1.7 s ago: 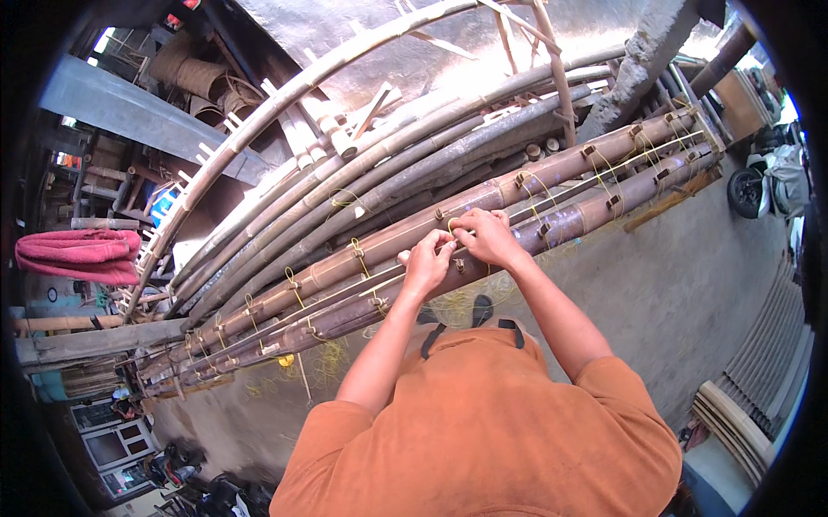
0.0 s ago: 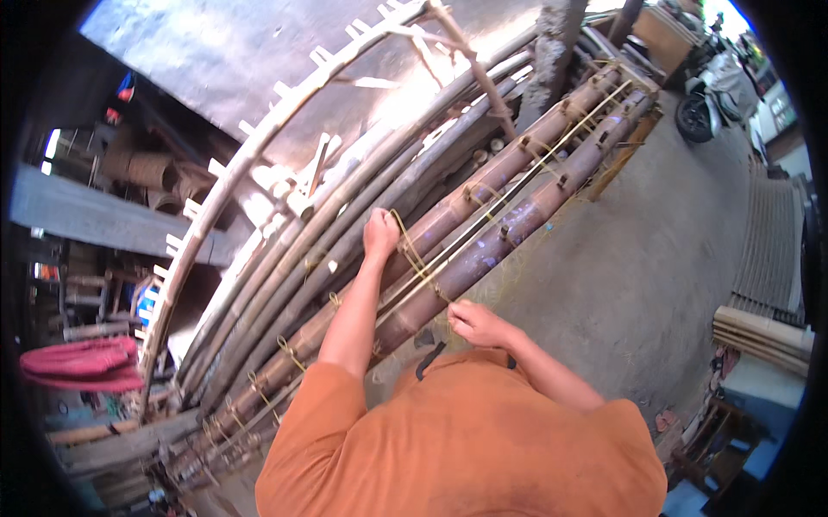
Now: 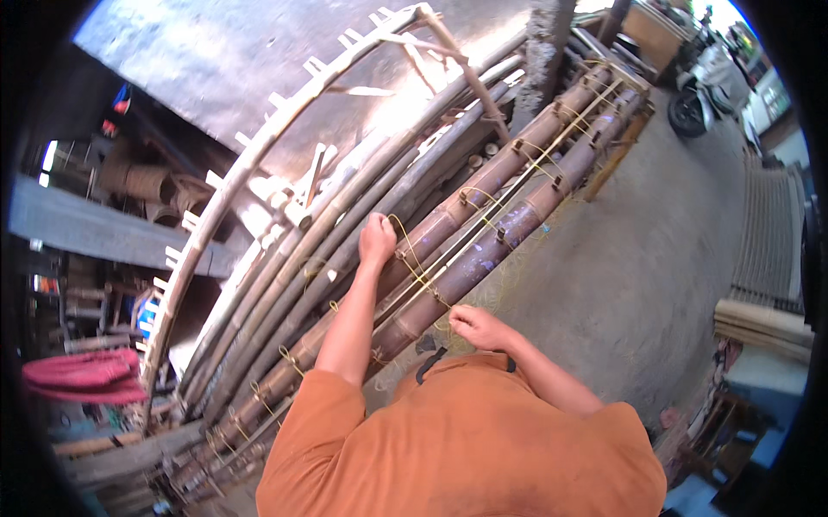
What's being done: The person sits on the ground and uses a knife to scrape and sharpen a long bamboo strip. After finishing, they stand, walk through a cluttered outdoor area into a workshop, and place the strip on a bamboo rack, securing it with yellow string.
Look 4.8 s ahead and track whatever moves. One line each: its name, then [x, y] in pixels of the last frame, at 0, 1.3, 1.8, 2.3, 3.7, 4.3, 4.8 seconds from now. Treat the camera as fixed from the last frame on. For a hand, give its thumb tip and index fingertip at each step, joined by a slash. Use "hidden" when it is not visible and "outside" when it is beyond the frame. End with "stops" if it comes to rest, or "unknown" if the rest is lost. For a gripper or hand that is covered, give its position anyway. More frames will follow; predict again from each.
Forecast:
long yellow string: [418, 273] [352, 324] [354, 377] outside [427, 515] outside [337, 414]
left hand: [385, 216]/[382, 217] [332, 323]/[343, 320] [343, 368]/[336, 348] outside/[465, 479] [198, 371]/[210, 353] [116, 470]/[115, 453] unknown
right hand: [455, 321]/[455, 320] [366, 327]/[369, 326] [373, 364]/[364, 365] outside [716, 426]/[721, 425] [752, 437]/[756, 440] [752, 371]/[752, 376]

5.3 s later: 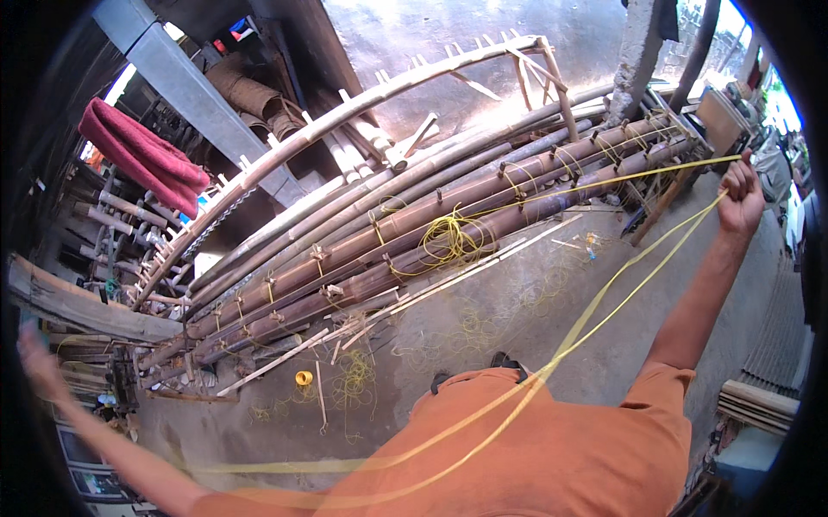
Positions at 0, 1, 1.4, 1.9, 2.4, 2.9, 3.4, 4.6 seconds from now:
long yellow string: [550, 362] [510, 325] [487, 301] [454, 231] [448, 211] [453, 218] [447, 222] [376, 246]
long thin bamboo strip: [411, 229] [411, 229] [411, 229] [434, 247] [429, 244] [432, 236] [388, 247] [388, 247]
left hand: [85, 286]/[64, 266] [469, 364]/[474, 366] [425, 300]/[421, 294] [448, 232]/[445, 225] [448, 222]/[446, 222] [447, 219]/[448, 222] [434, 177]/[439, 183] [378, 251]/[390, 249]
right hand: [750, 162]/[747, 152] [731, 251]/[726, 246] [599, 254]/[602, 249] [457, 230]/[461, 236] [450, 194]/[449, 202] [454, 211]/[457, 211] [459, 268]/[463, 271] [380, 240]/[383, 243]

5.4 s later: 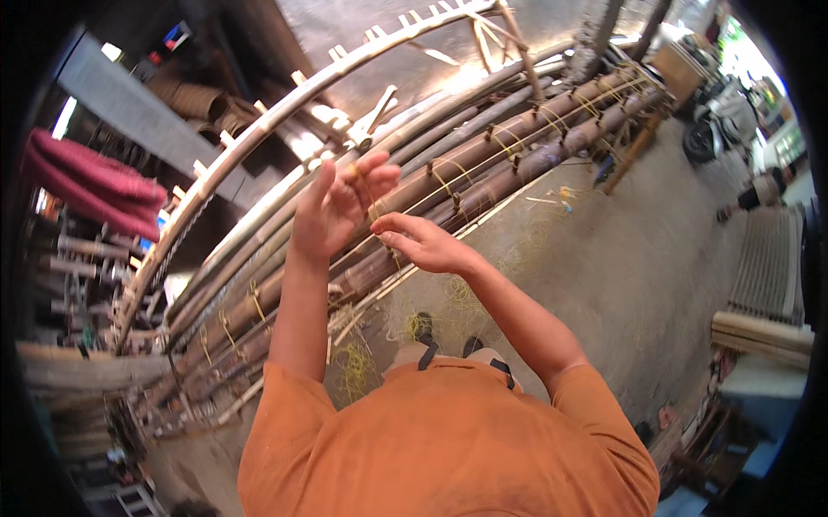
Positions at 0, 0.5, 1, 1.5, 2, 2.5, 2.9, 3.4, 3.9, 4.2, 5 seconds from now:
long yellow string: [373, 211] [387, 180] [400, 360] [500, 317] [493, 235] [416, 231] [394, 244] [387, 232] [387, 242] [391, 243] [407, 215]
long thin bamboo strip: [395, 220] [395, 220] [395, 220] [395, 220] [395, 220] [395, 220] [373, 235] [363, 242] [365, 240] [368, 239] [375, 235]
left hand: [320, 157]/[384, 158] [290, 210]/[284, 203] unknown
right hand: [386, 236]/[377, 231] [537, 112]/[536, 107] [594, 180]/[586, 170] [602, 221]/[594, 218] [589, 248]/[583, 250] [446, 228]/[447, 218] [395, 236]/[400, 237] [376, 213]/[374, 212] [378, 227]/[381, 225] [381, 216]/[384, 218] [411, 267]/[406, 269]

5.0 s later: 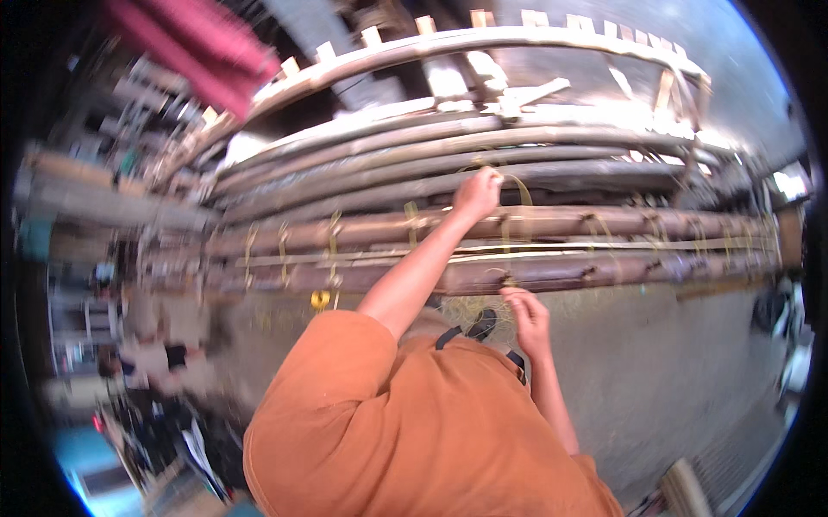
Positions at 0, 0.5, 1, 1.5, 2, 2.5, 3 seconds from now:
long yellow string: [515, 213] [493, 310] [493, 310] [493, 310] [493, 310] [491, 291] [489, 272]
long thin bamboo strip: [498, 247] [451, 252] [388, 257] [358, 251] [365, 253] [382, 252] [399, 250]
left hand: [496, 181]/[492, 177] [233, 255]/[228, 255] [247, 257]/[259, 263] [216, 275]/[222, 287] [224, 268]/[230, 277] [273, 258]/[261, 249] [395, 225]/[398, 214]
right hand: [514, 302]/[507, 300] [447, 257]/[454, 246] [361, 267]/[377, 260] [359, 258]/[381, 254] [360, 261]/[381, 258] [362, 266]/[368, 249] [447, 302]/[465, 291]

